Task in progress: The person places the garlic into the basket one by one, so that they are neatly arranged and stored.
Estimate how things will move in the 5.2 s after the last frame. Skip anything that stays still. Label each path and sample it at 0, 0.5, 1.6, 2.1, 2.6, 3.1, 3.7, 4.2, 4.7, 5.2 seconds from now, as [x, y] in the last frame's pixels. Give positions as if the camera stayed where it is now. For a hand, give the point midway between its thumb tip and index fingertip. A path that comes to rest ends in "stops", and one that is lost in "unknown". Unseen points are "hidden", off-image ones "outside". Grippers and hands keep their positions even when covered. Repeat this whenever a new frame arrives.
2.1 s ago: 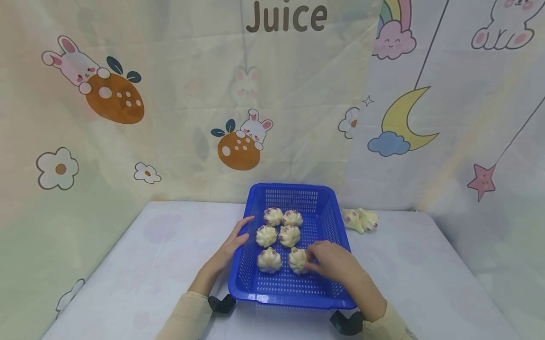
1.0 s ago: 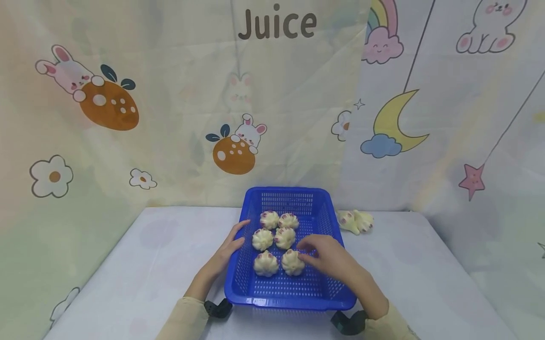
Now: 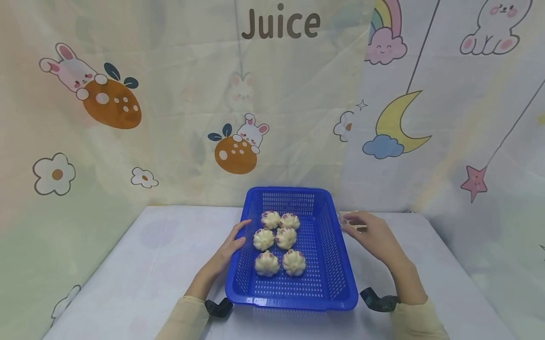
right hand: [347, 223] [368, 219] [370, 222] [369, 225] [371, 225] [371, 227] [371, 228] [370, 229] stops

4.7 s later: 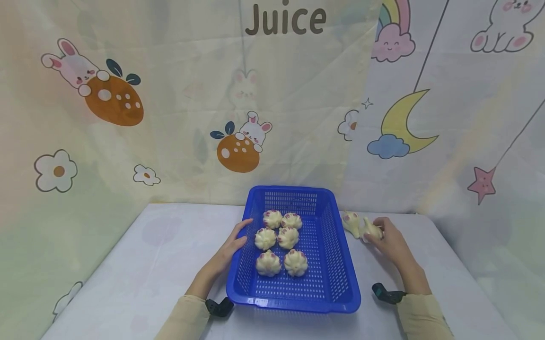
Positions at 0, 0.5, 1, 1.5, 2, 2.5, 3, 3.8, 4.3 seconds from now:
white garlic bulb with purple marks: [374, 231] [373, 232] [372, 233] [372, 232] [372, 231] [372, 232] [372, 229] [371, 223] [368, 220]

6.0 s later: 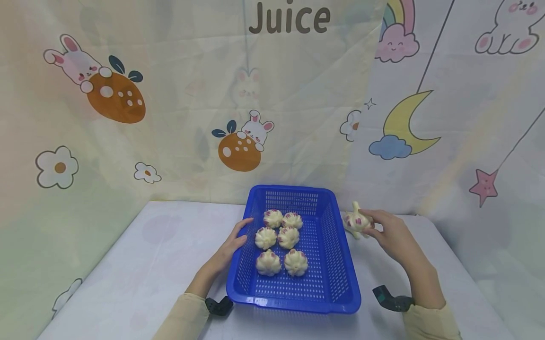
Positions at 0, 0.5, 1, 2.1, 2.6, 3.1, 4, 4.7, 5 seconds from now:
white garlic bulb with purple marks: [359, 221] [356, 220] [352, 221] [341, 227] [334, 232] [326, 236] [311, 247] [297, 263] [291, 269]
right hand: [366, 222] [365, 222] [360, 223] [347, 229] [339, 234] [330, 240] [314, 252] [299, 266] [293, 272]

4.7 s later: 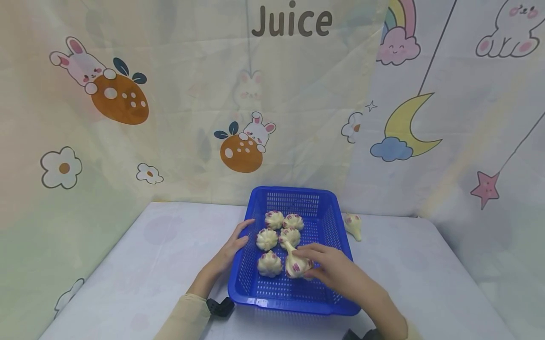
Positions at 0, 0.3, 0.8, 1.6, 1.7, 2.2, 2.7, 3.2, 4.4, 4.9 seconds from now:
white garlic bulb with purple marks: [298, 263] [293, 270] [287, 276] [285, 283] [284, 284] [285, 285] [285, 287] [283, 287] [281, 287] [278, 287]
right hand: [300, 267] [295, 273] [288, 279] [285, 284] [284, 285] [284, 287] [286, 288] [284, 288] [284, 290] [280, 290]

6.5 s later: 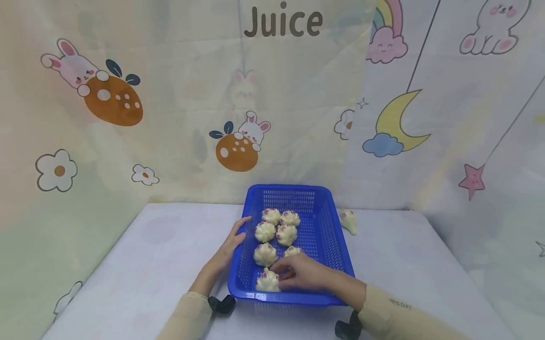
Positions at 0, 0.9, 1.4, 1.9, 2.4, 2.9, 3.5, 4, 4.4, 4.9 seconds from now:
right hand: [274, 282] [325, 236] [354, 222] [360, 219] [355, 216] [352, 219] [350, 220] [348, 221] stops

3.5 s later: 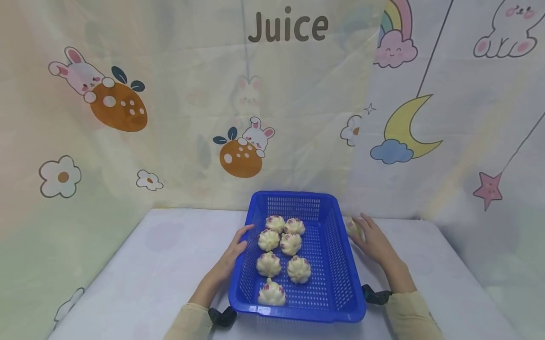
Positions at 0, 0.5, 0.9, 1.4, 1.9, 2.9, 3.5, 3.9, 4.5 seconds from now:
white garlic bulb with purple marks: [353, 229] [355, 231] [355, 233] [355, 235] [357, 238] [361, 243] [364, 243] stops
right hand: [357, 228] [354, 230] [355, 235] [357, 233] [361, 237] [361, 240] [367, 241] [371, 243] [375, 244]

